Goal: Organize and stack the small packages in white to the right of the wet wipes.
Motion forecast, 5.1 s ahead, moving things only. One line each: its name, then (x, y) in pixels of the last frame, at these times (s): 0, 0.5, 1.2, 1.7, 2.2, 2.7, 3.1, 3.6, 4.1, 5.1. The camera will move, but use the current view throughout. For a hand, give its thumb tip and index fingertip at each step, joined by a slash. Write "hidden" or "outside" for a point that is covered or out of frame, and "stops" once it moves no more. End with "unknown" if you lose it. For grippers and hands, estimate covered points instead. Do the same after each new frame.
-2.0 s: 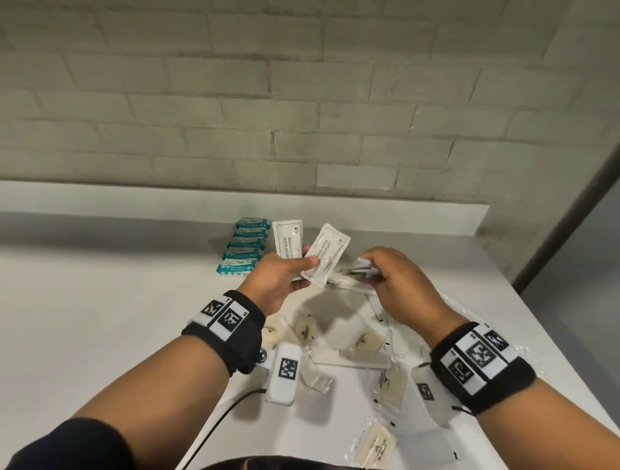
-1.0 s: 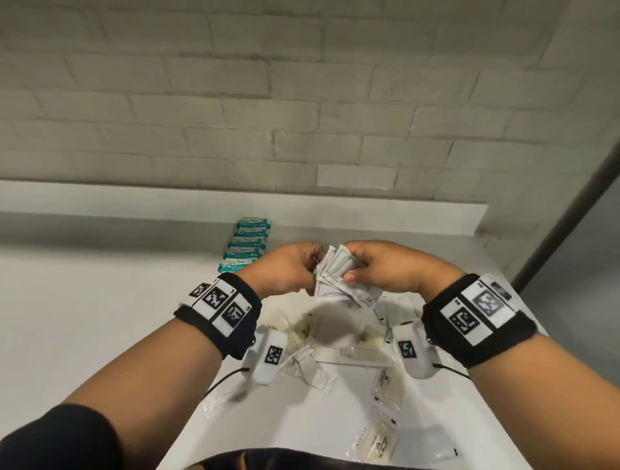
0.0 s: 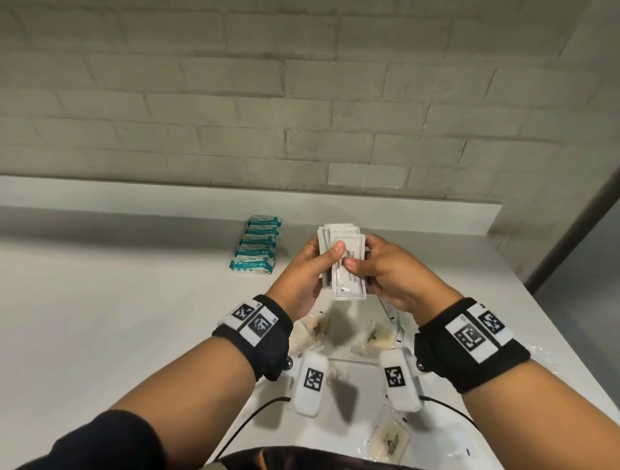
stack of white printed sachets: (344, 262) (333, 277) (334, 276) (319, 251) (317, 242) (320, 242) (321, 228) (319, 226) stops
left hand: (342, 245)/(347, 238) (338, 236)/(359, 247) (343, 249)/(356, 257) (316, 230)/(319, 233) (308, 230)/(304, 234) (303, 242)/(304, 225) (305, 219)/(305, 206) (300, 211)/(302, 215) (305, 206)/(304, 215) (324, 346)/(322, 332)
right hand: (343, 265)/(342, 245) (327, 330)/(324, 218) (325, 318)/(317, 220) (327, 253)/(325, 257) (324, 236)/(334, 236) (328, 247)/(328, 225) (327, 233)/(328, 219) (343, 222)/(340, 222) (341, 231)/(340, 230) (381, 319)/(394, 310)

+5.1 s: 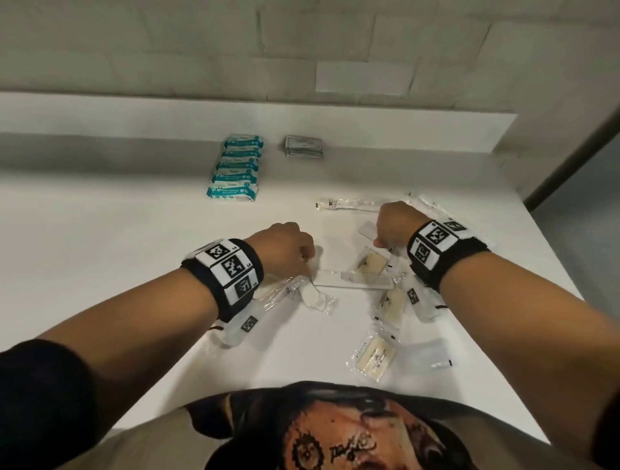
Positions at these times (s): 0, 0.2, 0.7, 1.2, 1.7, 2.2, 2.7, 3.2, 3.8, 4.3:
bunch of slim white packets: hidden hidden (423, 289) (447, 306) (536, 263) (475, 280) (469, 273) (457, 217) (381, 216) (314, 219)
left hand: (312, 274)/(311, 260) (327, 269)/(328, 262) (351, 252)/(341, 252) (388, 273)/(381, 260) (384, 228)/(380, 225) (425, 238)/(440, 217) (422, 246)/(427, 234) (473, 205)/(480, 210) (398, 223)/(403, 213) (319, 208)/(324, 207)
right hand: (373, 244)/(387, 235) (379, 240)/(383, 241) (423, 316)/(417, 298) (454, 315)/(449, 301) (549, 284)/(536, 275) (478, 301)/(483, 270) (479, 286)/(473, 280) (460, 222)/(469, 185) (398, 239)/(394, 192) (373, 194)/(362, 167)

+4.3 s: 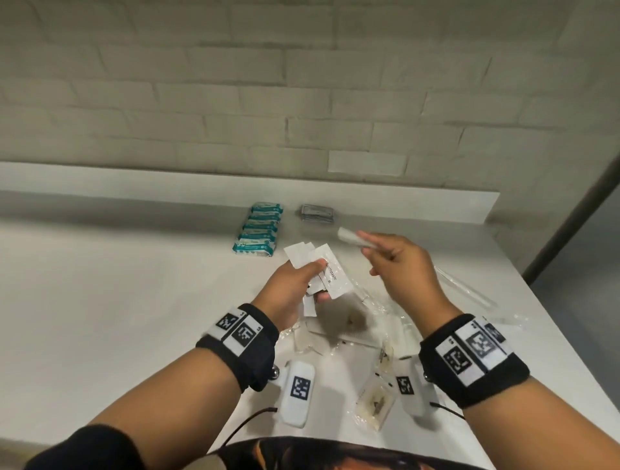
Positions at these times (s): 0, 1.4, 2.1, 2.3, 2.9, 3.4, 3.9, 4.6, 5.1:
bunch of slim white packets: (320, 267) (342, 245) (344, 244) (340, 251) (365, 243) (353, 243) (325, 245) (324, 246) (309, 237)
left hand: (324, 260)/(328, 259) (320, 252)/(326, 248) (323, 250)/(331, 251) (334, 247)/(338, 258) (324, 273)/(320, 237) (325, 262)/(319, 258) (335, 235)/(347, 236) (338, 231)/(346, 232) (318, 219)/(318, 222)
right hand: (367, 249)/(359, 228) (355, 243)/(352, 235) (357, 233)/(354, 228) (335, 242)/(324, 234) (350, 242)/(352, 235) (343, 252)/(347, 244) (315, 263)/(352, 206) (312, 284)/(321, 198) (315, 246)/(317, 249)

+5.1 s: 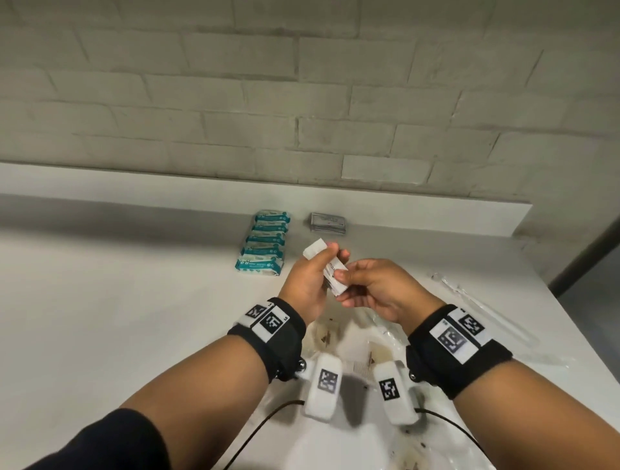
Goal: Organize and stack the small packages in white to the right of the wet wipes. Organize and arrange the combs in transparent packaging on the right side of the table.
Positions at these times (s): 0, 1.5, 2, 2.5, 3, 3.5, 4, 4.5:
bunch of slim white packets: (326, 266) (334, 239) (327, 243) stops
bunch of beige soaps in clear wrappers: (379, 355) (379, 355) (379, 355) (378, 360) (439, 395) (423, 413) (422, 421) (403, 463)
left hand: (338, 243)/(337, 247) (328, 254)/(323, 231) (285, 344)/(296, 318) (278, 386)/(281, 333) (263, 326)/(257, 318) (340, 339)/(319, 319) (343, 364)/(327, 342) (362, 346)/(339, 311)
right hand: (334, 277)/(336, 279) (340, 257)/(341, 237) (389, 359)/(356, 346) (389, 371)/(384, 361) (461, 399)/(450, 397) (457, 443)/(415, 392) (450, 435)/(425, 402) outside/(406, 433)

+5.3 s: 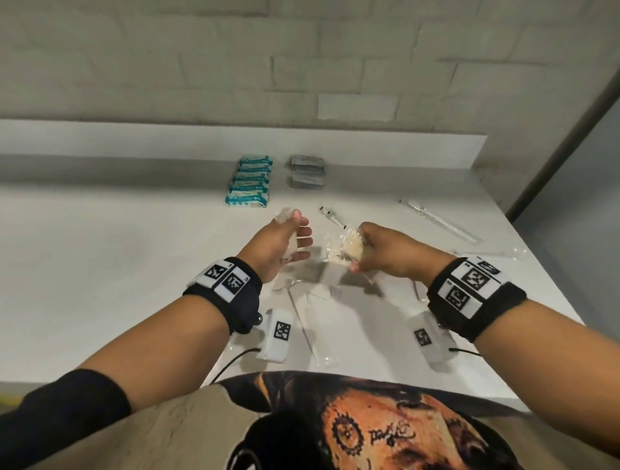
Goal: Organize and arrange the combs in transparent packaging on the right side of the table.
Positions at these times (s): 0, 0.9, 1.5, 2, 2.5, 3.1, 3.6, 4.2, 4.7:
bunch of beige soaps in clear wrappers: (347, 246) (302, 194) (312, 193) (285, 196) (285, 203) (298, 197) (285, 197) (280, 207) (288, 215)
left hand: (300, 212)/(310, 223) (307, 189)/(320, 187) (321, 202)/(315, 184) (290, 195)/(299, 195) (291, 203)/(292, 201) (306, 200)/(305, 190) (300, 191)/(302, 189) (285, 201)/(289, 199) (296, 192)/(300, 199)
right hand: (349, 268)/(355, 250) (326, 180)/(329, 174) (328, 191)/(329, 184) (333, 201)/(335, 206) (301, 193)/(304, 200) (321, 197)/(314, 192) (338, 190)/(338, 191) (311, 210)/(308, 210) (315, 187)/(315, 185)

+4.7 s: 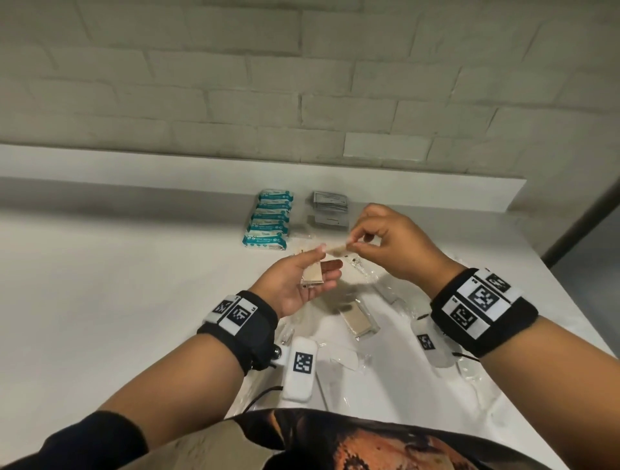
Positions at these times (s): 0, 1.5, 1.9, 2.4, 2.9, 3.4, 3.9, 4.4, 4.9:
bunch of beige soaps in clear wrappers: (313, 269) (318, 257) (325, 265) (305, 267) (325, 262) (352, 271) (359, 318) (358, 295) (358, 315)
left hand: (324, 247)/(329, 255) (326, 259)/(335, 252) (333, 268)/(327, 254) (279, 235)/(323, 250) (326, 261)/(326, 253) (346, 270)/(344, 264) (350, 326)/(352, 332) (340, 311)/(341, 297) (352, 323)/(348, 284)
right hand: (347, 246)/(348, 245) (321, 247)/(330, 251) (341, 246)/(342, 247) (348, 296)/(345, 289) (338, 264)/(339, 265) (353, 252)/(354, 251) (359, 297)/(373, 302) (360, 304)/(372, 298) (361, 333)/(362, 307)

